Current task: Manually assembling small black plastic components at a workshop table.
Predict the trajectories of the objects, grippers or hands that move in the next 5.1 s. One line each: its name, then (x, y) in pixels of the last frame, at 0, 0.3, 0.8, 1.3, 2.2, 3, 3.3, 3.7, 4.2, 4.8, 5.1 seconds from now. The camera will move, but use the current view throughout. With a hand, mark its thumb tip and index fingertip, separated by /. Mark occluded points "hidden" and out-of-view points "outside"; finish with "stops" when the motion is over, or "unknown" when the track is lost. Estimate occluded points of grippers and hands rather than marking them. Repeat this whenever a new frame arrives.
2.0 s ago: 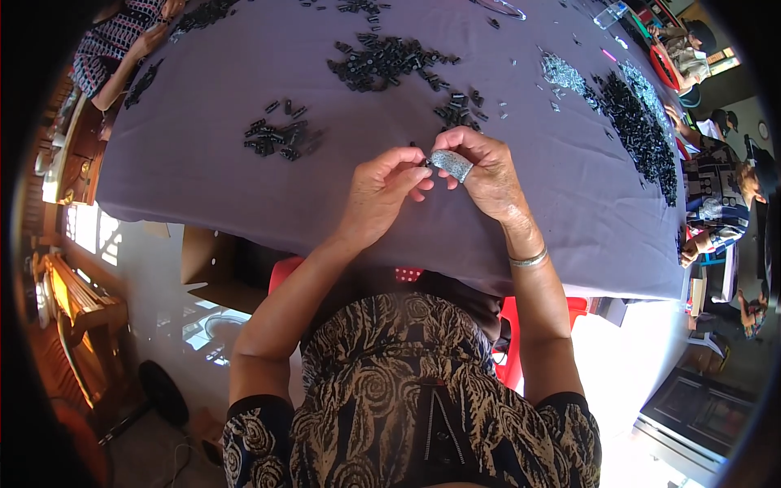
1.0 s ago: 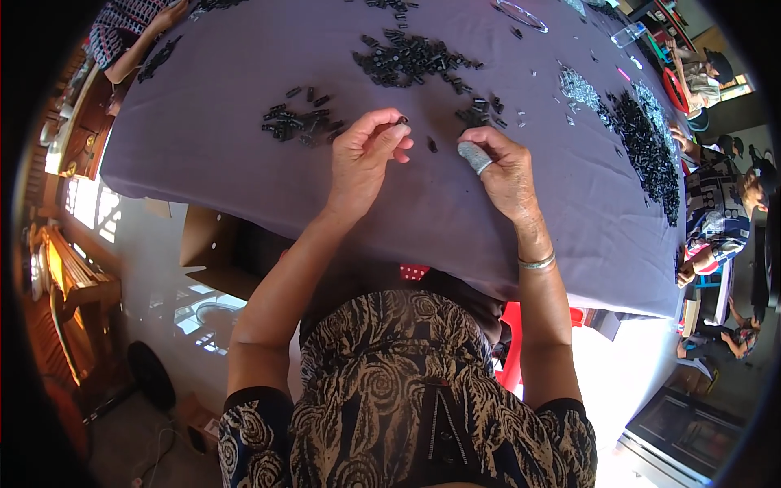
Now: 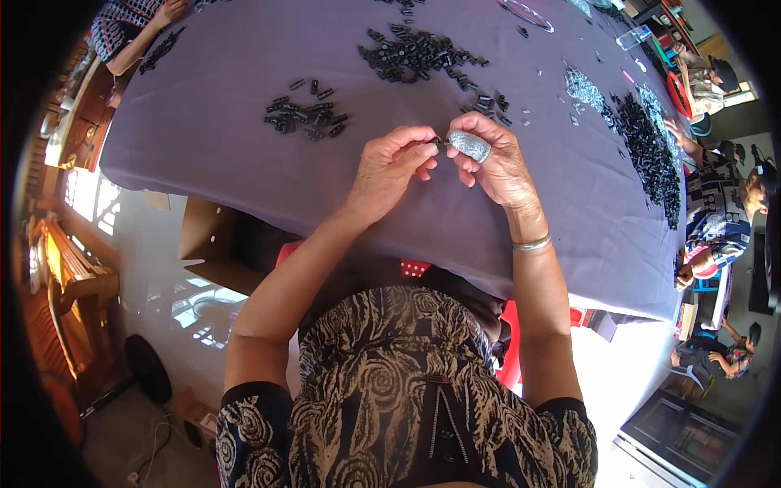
small black plastic cap: (434, 142) (441, 149) (441, 153) (447, 144) hidden (436, 141) (324, 90) hidden hidden hidden hidden
small black plastic tube: (444, 143) (447, 147) (445, 152) (455, 140) hidden (440, 140) (330, 89) hidden hidden hidden hidden
left hand: (430, 148)/(437, 137) (439, 155)/(446, 144) (440, 156)/(448, 151) (443, 152)/(451, 143) (451, 170)/(460, 166) (432, 149)/(431, 142) (323, 93)/(317, 82) (411, 143)/(412, 130) (432, 162)/(436, 153) (444, 163)/(443, 138) (441, 161)/(440, 141)
right hand: (455, 140)/(453, 132) (454, 147)/(453, 136) (450, 148)/(452, 146) (489, 125)/(455, 142) (453, 159)/(425, 184) (467, 133)/(449, 179) (524, 112)/(509, 136) (532, 115)/(526, 113) (489, 144)/(491, 137) (454, 149)/(453, 145) (453, 149)/(451, 144)

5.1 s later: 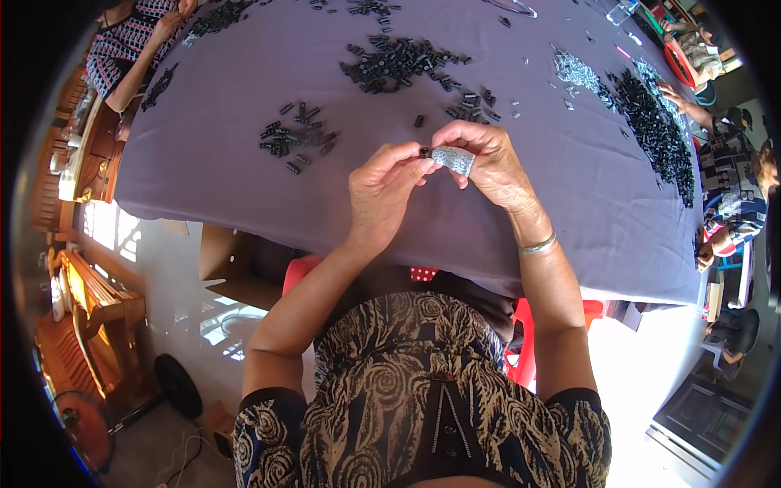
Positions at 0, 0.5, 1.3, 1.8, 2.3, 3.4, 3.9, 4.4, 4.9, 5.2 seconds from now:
small black plastic cap: (426, 152) (428, 156) (430, 160) (435, 159) (436, 161) (438, 162) (406, 136) (420, 146) stops
left hand: (428, 167)/(424, 147) (423, 166)/(421, 147) (429, 167)/(430, 155) (434, 169)/(435, 157) (435, 169)/(437, 156) (435, 168)/(438, 159) (404, 145)/(408, 131) (415, 152)/(420, 140) stops
right hand: (437, 153)/(435, 149) (427, 158)/(433, 153) (523, 115)/(522, 109) (494, 133)/(487, 131) (445, 147)/(441, 146) (439, 142)/(436, 143) (503, 120)/(498, 119) (491, 159)/(492, 153) (512, 124)/(515, 117) (510, 131)/(511, 126)

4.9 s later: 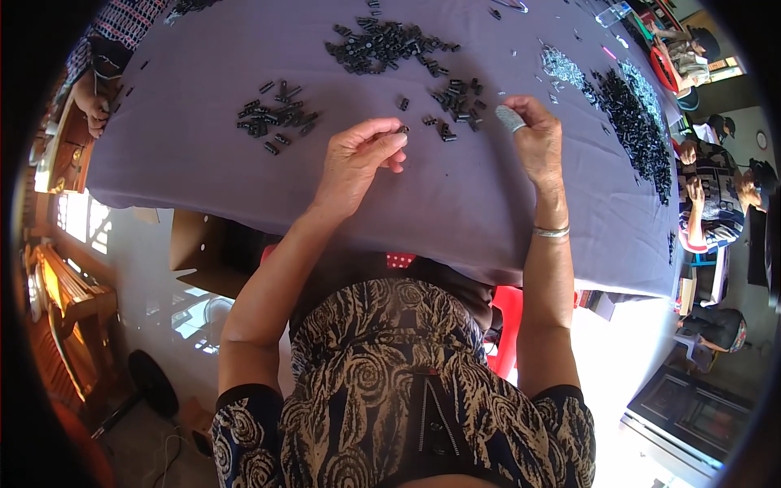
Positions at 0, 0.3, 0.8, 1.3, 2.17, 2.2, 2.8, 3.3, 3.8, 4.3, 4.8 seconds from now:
small black plastic tube: hidden hidden hidden hidden hidden hidden hidden hidden hidden (432, 119) (417, 130)
right hand: (498, 113)/(500, 107) (494, 120)/(496, 115) (489, 126)/(488, 119) (488, 137)/(489, 135) (468, 131)/(475, 125) (468, 131)/(475, 125) (441, 130)/(440, 123) (466, 117)/(460, 114) (468, 113)/(467, 108) (441, 121)/(441, 115) (425, 123)/(424, 120)

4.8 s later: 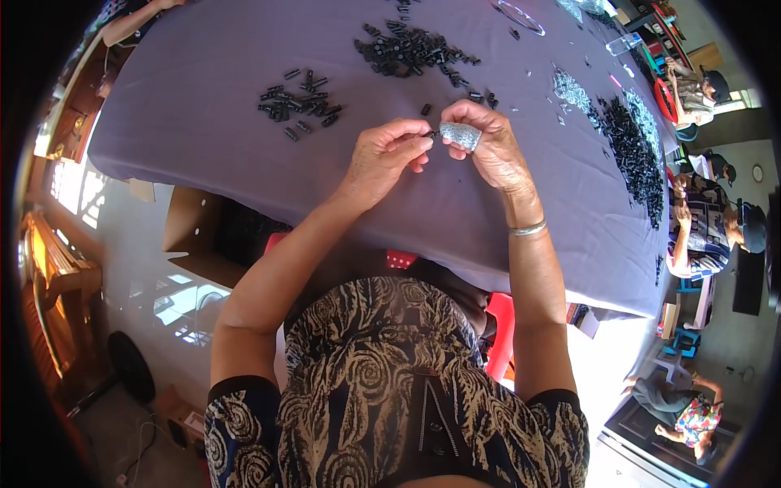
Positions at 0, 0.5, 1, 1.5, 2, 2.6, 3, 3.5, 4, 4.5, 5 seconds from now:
small black plastic cap: (431, 135) (427, 134) (432, 134) (439, 137) (431, 137) (420, 137) (352, 92) hidden hidden hidden hidden
small black plastic tube: (438, 134) (432, 133) (439, 131) (443, 137) (413, 120) (378, 101) (357, 91) hidden hidden hidden hidden
small black plastic cap: (426, 109) (426, 109) (426, 109) (426, 109) (426, 109) (426, 109) (426, 109) (427, 108) (418, 132) (434, 142) (446, 154)
left hand: (427, 142)/(433, 130) (424, 142)/(431, 134) (427, 142)/(434, 134) (434, 145)/(440, 131) (433, 151)/(442, 142) (416, 143)/(422, 133) (358, 98)/(354, 88) (373, 108)/(375, 88) (416, 143)/(419, 125) (429, 151)/(435, 138) (442, 160)/(450, 153)
right hand: (447, 128)/(446, 126) (436, 133)/(435, 130) (458, 119)/(443, 123) (457, 122)/(435, 158) (436, 138)/(411, 158) (440, 121)/(405, 150) (463, 114)/(462, 109) (428, 112)/(429, 99) (433, 129)/(426, 120) (505, 149)/(506, 142) (483, 155)/(483, 155)

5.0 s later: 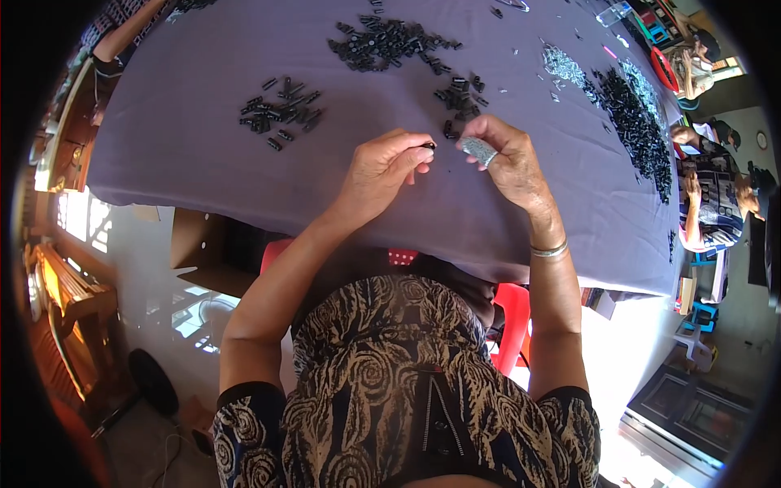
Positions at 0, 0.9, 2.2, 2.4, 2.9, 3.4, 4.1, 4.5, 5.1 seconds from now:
small black plastic cap: (428, 146) (428, 143) (410, 130) (411, 132) (413, 133) (411, 132) (412, 131) (412, 128) (406, 130)
small black plastic tube: hidden hidden hidden hidden hidden hidden (454, 104) (421, 124) (412, 127)
left hand: (426, 153)/(435, 145) (421, 149)/(431, 145) (401, 136)/(406, 126) (403, 138)/(407, 128) (405, 139)/(409, 129) (405, 138)/(410, 128) (410, 137)/(416, 126) (407, 135)/(412, 124) (402, 135)/(409, 125)
right hand: (471, 143)/(471, 143) (442, 132)/(435, 129) (494, 128)/(494, 122) (479, 131)/(482, 123) (487, 106)/(488, 101) (473, 114)/(467, 105) (466, 112)/(460, 108) (430, 118)/(424, 112) (418, 128)/(415, 119)

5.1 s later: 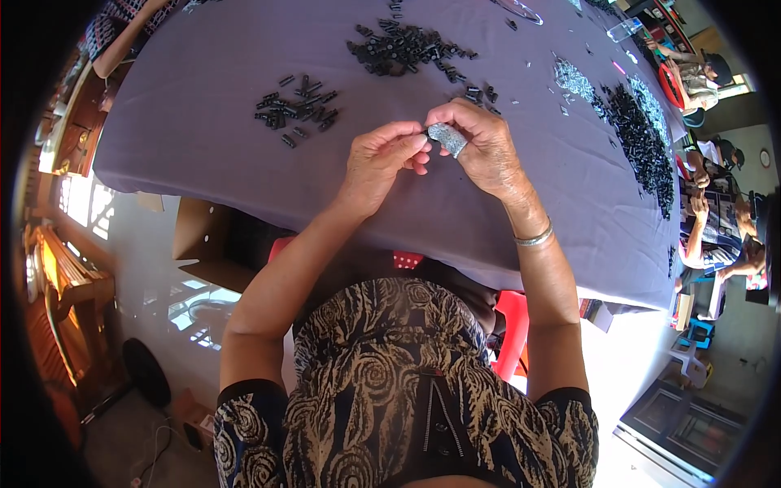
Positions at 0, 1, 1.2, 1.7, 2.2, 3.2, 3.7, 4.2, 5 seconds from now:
bunch of assembled black plastic components: (295, 109) (295, 109) (295, 109) (295, 109) (295, 109) (287, 105) (274, 99) (220, 162) hidden
left hand: (419, 138)/(426, 129) (403, 138)/(414, 128) (407, 145)/(425, 124) (418, 137)/(430, 137) (428, 147)/(431, 135) (350, 101)/(340, 78) (299, 93)/(295, 86) (236, 158)/(231, 154) (170, 169)/(169, 160)
right hand: (436, 132)/(433, 123) (428, 115)/(396, 150) (411, 131)/(424, 168) (417, 136)/(417, 171) (435, 129)/(442, 164) (440, 133)/(440, 140) (436, 137)/(435, 140) (431, 140)/(430, 146) (425, 143)/(423, 144)

